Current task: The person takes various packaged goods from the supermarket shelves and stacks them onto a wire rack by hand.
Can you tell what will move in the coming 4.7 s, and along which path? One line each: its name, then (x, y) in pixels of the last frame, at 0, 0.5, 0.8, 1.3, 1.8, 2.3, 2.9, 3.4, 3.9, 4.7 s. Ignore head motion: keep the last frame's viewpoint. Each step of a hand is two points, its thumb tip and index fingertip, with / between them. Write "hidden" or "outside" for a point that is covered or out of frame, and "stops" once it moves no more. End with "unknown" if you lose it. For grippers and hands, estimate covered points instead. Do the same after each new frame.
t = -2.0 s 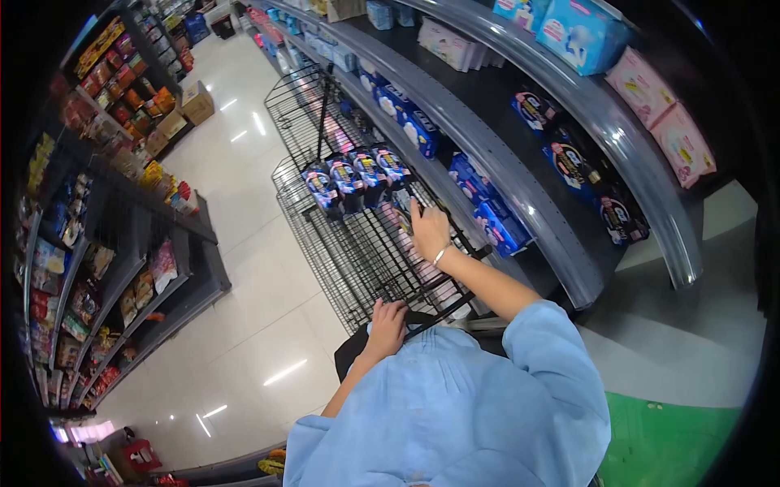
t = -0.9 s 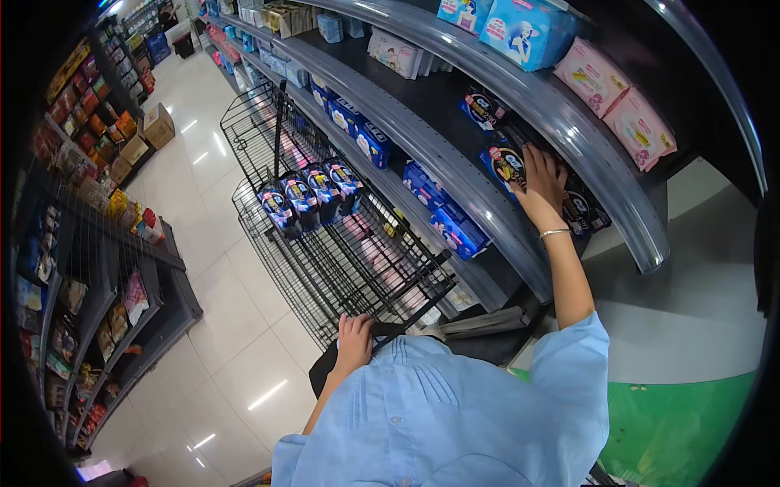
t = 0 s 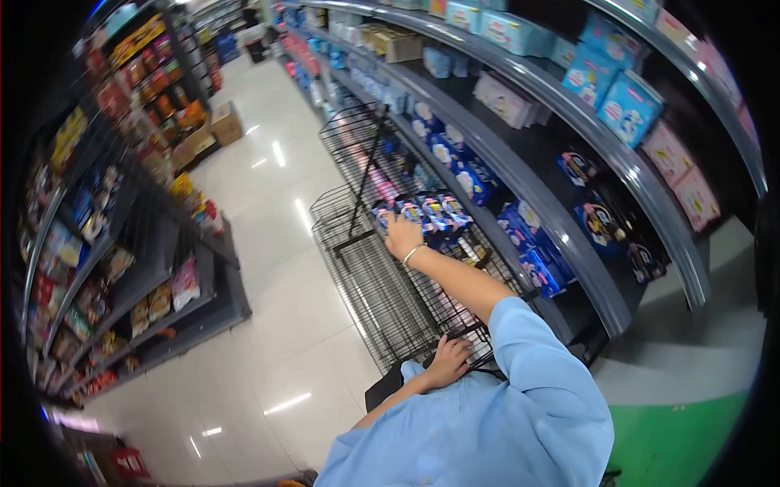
dark blue sanitary pad pack: (385, 219) (541, 165) (566, 165) (562, 168) (567, 172) (567, 172) hidden hidden hidden hidden
dark blue sanitary pad pack: (411, 214) (411, 214) (411, 214) (411, 214) (411, 214) (400, 214) (560, 161) (562, 175) stops
dark blue sanitary pad pack: (433, 213) (433, 213) (433, 213) (433, 213) (433, 213) (433, 213) (433, 213) (433, 213) (433, 213) (459, 193)
right hand: (387, 238)/(394, 215) (553, 159)/(558, 143) (575, 157)/(584, 138) (563, 171)/(560, 159) (463, 224)/(461, 210) (400, 231)/(399, 207) (570, 166)/(578, 139) (557, 191)/(553, 162) (532, 191)/(532, 169) (478, 191)/(474, 164)

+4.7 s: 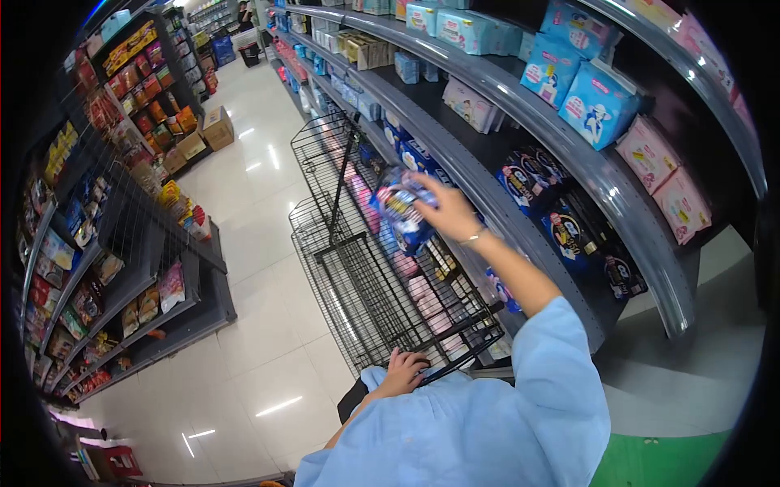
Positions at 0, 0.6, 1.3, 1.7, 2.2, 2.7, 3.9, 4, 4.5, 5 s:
dark blue sanitary pad pack: (402, 207) (508, 182) (501, 180) (507, 186) stops
dark blue sanitary pad pack: (411, 224) (411, 224) (411, 224) (411, 224) (397, 227) (441, 179) (529, 159) stops
right hand: (419, 205)/(416, 176) (521, 188)/(522, 164) (508, 201)/(507, 165) (464, 215)/(463, 203) (396, 248)/(408, 226) (467, 178)/(474, 163) (490, 300)/(481, 290) (525, 291)/(523, 275) (678, 217)/(705, 189) (673, 217)/(704, 195)

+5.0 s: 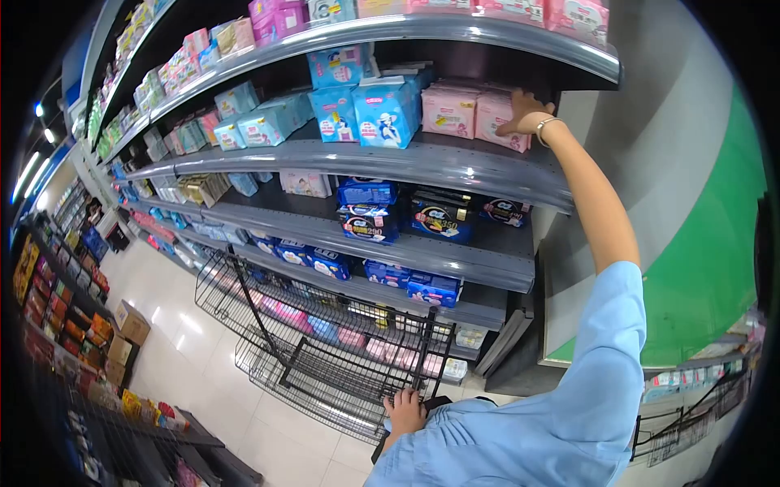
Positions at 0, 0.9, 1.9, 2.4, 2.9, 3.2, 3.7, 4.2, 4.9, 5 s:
bunch of pink pad packs: (503, 121) (412, 332) (415, 340) (411, 338) (419, 344) (427, 341) stops
bunch of pink pad packs: (448, 112) (448, 112) (448, 112) (448, 112) (448, 112) (448, 112) (448, 112) (451, 110) (393, 355) (396, 369)
left hand: (423, 407)/(416, 393) (419, 407)/(413, 384) (421, 407)/(410, 387) (420, 406)/(411, 387) (420, 405)/(412, 385) (421, 405)/(413, 385) (421, 404)/(412, 387) (421, 403)/(412, 387) (422, 402)/(391, 382) (423, 400)/(388, 383)
right hand: (500, 136)/(514, 96) (415, 353)/(415, 313) (416, 353)/(421, 326) (413, 353)/(411, 322) (417, 355)/(417, 334) (451, 361)/(427, 335) (485, 117)/(477, 84) (458, 123)/(453, 79) (404, 373)/(389, 327) (404, 385)/(392, 345)

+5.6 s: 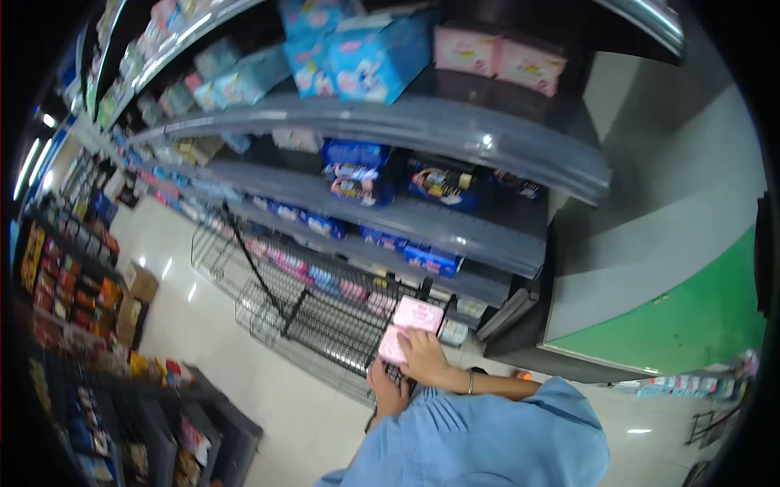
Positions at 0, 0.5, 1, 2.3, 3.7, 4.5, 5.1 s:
bunch of pink pad packs: (530, 67) (530, 67) (526, 65) (380, 378) (364, 302) (382, 373) (386, 373)
left hand: (405, 380)/(378, 357) (403, 380)/(379, 360) (401, 380)/(376, 362) (347, 383)/(354, 371) (367, 378)/(353, 374) (361, 377)/(362, 371) (350, 378)/(370, 360)
right hand: (402, 367)/(399, 334) (532, 114)/(529, 81) (534, 74)/(536, 44) (385, 395)/(376, 357) (382, 315)/(373, 274) (393, 394)/(382, 360) (348, 76)/(373, 21)

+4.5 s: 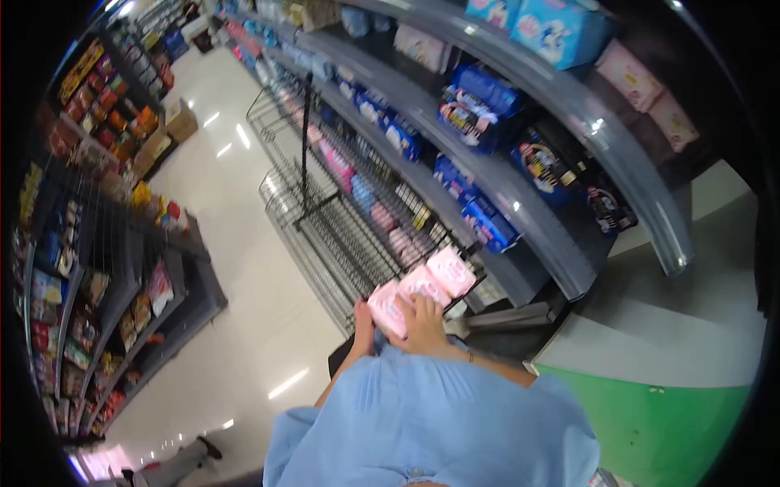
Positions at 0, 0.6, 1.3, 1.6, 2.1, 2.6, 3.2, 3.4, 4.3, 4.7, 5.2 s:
light blue cartoon pad pack: (557, 30) (566, 22) (589, 58) (407, 218) (418, 235) (426, 234) stops
light blue cartoon pad pack: hidden hidden hidden (575, 26) (575, 26) (575, 26) (576, 28) (575, 28) (372, 229) (392, 249) (395, 252)
left hand: (362, 301)/(363, 295) (355, 297)/(383, 289) (344, 301)/(347, 297) (335, 286)/(324, 275) (353, 276)/(344, 265) (345, 275)/(342, 265) (339, 277)/(343, 270) (340, 276)/(344, 270) (322, 251)/(331, 245) (376, 252)/(375, 249) (374, 260)/(368, 255)
right hand: (391, 334)/(400, 296) (557, 24)/(601, 3) (523, 62)/(628, 44) (408, 232)/(431, 192) (413, 247)/(437, 212) (558, 11)/outside (568, 29)/(597, 8) (569, 28)/(604, 7) (368, 243)/(390, 193) (387, 271)/(401, 232) (592, 34)/(609, 1)

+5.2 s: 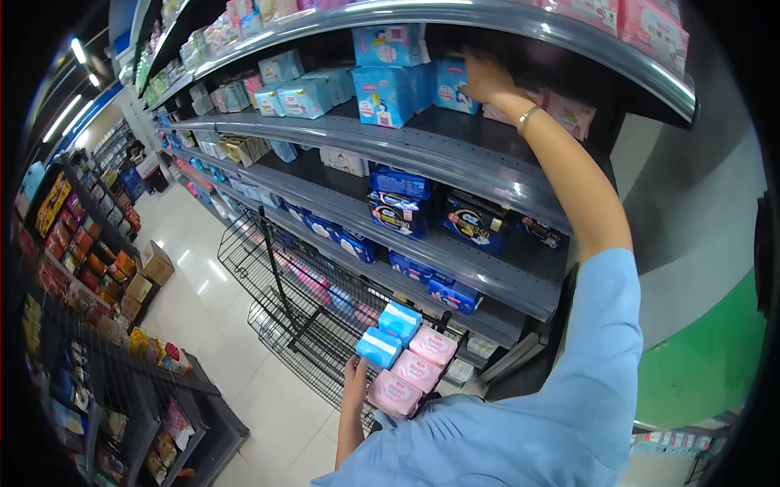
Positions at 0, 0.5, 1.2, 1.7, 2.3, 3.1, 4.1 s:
light blue cartoon pad pack: (457, 85) (457, 84) (477, 74) (493, 140) (345, 358) (358, 362) (360, 364)
left hand: (362, 358)/(357, 356) (353, 373)/(345, 370) (350, 377)/(344, 373) (346, 379)/(343, 377) (324, 381)/(343, 378) (345, 374)/(339, 365) (338, 393)/(343, 394)
right hand: (462, 89)/(466, 47) (457, 91)/(474, 69) (490, 41)/(496, 50) (490, 143)/(511, 111) (337, 370)/(356, 335) (357, 379)/(370, 352) (374, 80)/(411, 49)

